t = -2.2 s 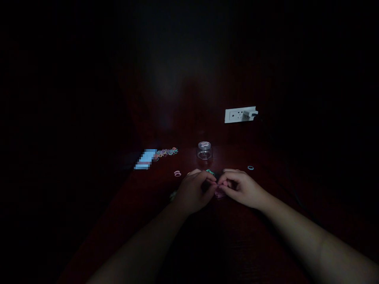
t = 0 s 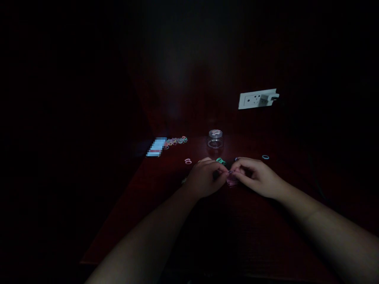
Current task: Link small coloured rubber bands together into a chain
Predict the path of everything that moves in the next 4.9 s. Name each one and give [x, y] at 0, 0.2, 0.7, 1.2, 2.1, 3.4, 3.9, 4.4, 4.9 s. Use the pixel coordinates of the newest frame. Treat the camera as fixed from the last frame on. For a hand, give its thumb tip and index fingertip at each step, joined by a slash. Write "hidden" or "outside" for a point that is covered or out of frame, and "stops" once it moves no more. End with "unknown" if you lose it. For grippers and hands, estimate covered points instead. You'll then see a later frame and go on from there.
small purple rubber band: [230, 173] [231, 173] [230, 172] [230, 171] [230, 171] [251, 157] [263, 167] [265, 171] [268, 174]
right hand: [232, 174]/[232, 175] [233, 174]/[234, 177] [233, 174]/[235, 177] [233, 173]/[236, 177] [234, 173]/[235, 176] [254, 159]/[254, 162] [266, 169]/[267, 171] [269, 175]/[270, 175] [269, 177]/[270, 176]

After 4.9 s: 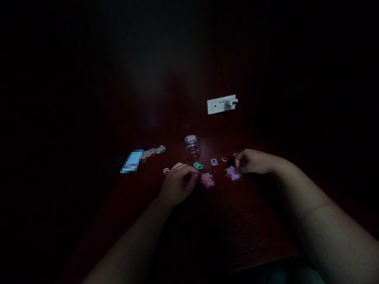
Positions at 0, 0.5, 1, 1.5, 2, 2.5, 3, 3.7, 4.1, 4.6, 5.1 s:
small purple rubber band: hidden hidden hidden hidden hidden [157, 167] [154, 161] [168, 163] [198, 174] stops
left hand: [197, 175]/[199, 175] [156, 164]/[158, 161] [159, 162]/[159, 158] [157, 158]/[157, 154] [157, 162]/[158, 159] [157, 167]/[154, 166] [151, 165]/[155, 161] [166, 164]/[165, 161] [195, 177]/[194, 173] stops
right hand: [237, 172]/[238, 171] [230, 153]/[233, 156] [212, 165]/[217, 169] [210, 164]/[216, 168] [211, 164]/[217, 168] [211, 165]/[216, 170] [210, 167]/[216, 171] [208, 169]/[215, 173] [200, 178]/[199, 176] [201, 176]/[202, 178] [204, 175]/[204, 177]

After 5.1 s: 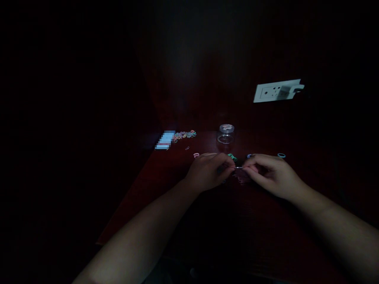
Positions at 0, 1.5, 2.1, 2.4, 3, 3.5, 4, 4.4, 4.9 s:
left hand: [233, 169]/[232, 166] [234, 171]/[234, 171] [235, 173]/[235, 171] [234, 171]/[236, 171] [233, 170]/[236, 171] [232, 172]/[234, 173] stops

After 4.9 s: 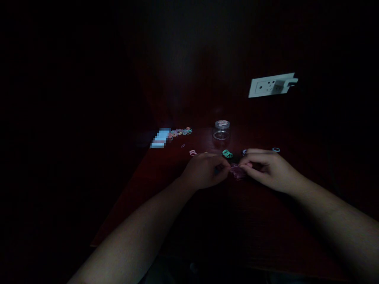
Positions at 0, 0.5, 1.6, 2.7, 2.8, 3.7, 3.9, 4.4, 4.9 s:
small purple rubber band: [235, 166] [239, 165] [258, 153] hidden hidden hidden hidden hidden hidden
small purple rubber band: [183, 145] [183, 145] [183, 145] [183, 145] [183, 145] [205, 145] [228, 155] [237, 160] [236, 161]
left hand: [228, 169]/[228, 170] [220, 162]/[219, 164] [208, 154]/[207, 156] [179, 148]/[181, 140] [178, 148]/[179, 139] [199, 146]/[202, 145] [221, 155]/[223, 153] [229, 163]/[231, 160] [229, 163]/[229, 161]
right hand: [242, 167]/[241, 171] [245, 167]/[245, 170] [263, 156]/[262, 159] [284, 141]/[281, 142] [279, 143]/[276, 143] [257, 151]/[255, 153] [238, 162]/[235, 157] [238, 161]/[237, 164] [239, 162]/[237, 166]

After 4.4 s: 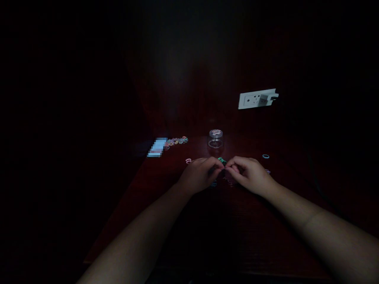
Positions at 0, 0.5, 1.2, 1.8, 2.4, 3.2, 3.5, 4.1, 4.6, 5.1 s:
left hand: [219, 170]/[221, 168] [219, 171]/[220, 169] [218, 171]/[219, 169] [223, 174]/[223, 173] [221, 173]/[219, 176] [221, 176]/[219, 178] [226, 178]/[222, 175] [221, 173]/[221, 173] [222, 173]/[222, 174] [219, 176]/[220, 177]
right hand: [227, 169]/[227, 171] [228, 170]/[227, 173] [228, 171]/[229, 175] [228, 172]/[228, 175] [229, 171]/[230, 176] [228, 172]/[229, 177] [227, 173]/[228, 177] [230, 173]/[231, 177] [227, 174]/[227, 174] [233, 168]/[235, 171]

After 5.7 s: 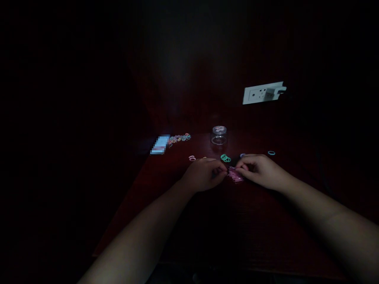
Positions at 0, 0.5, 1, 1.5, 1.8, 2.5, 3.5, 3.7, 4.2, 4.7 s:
small purple rubber band: [232, 168] [229, 172] [229, 172] [229, 170] [229, 171] [269, 162] [271, 161] [268, 163] [269, 166] hidden
left hand: [225, 174]/[226, 173] [226, 174]/[226, 173] [223, 174]/[225, 175] [224, 173]/[224, 175] [224, 172]/[225, 175] [218, 170]/[219, 172] [215, 171]/[216, 173] [216, 170]/[216, 172] [216, 170]/[216, 172] [209, 163]/[208, 167]
right hand: [236, 170]/[238, 174] [233, 172]/[234, 176] [234, 171]/[236, 176] [234, 169]/[236, 176] [234, 168]/[236, 177] [273, 159]/[276, 165] [272, 158]/[274, 163] [268, 160]/[273, 166] [268, 163]/[275, 170] [270, 159]/[278, 167]

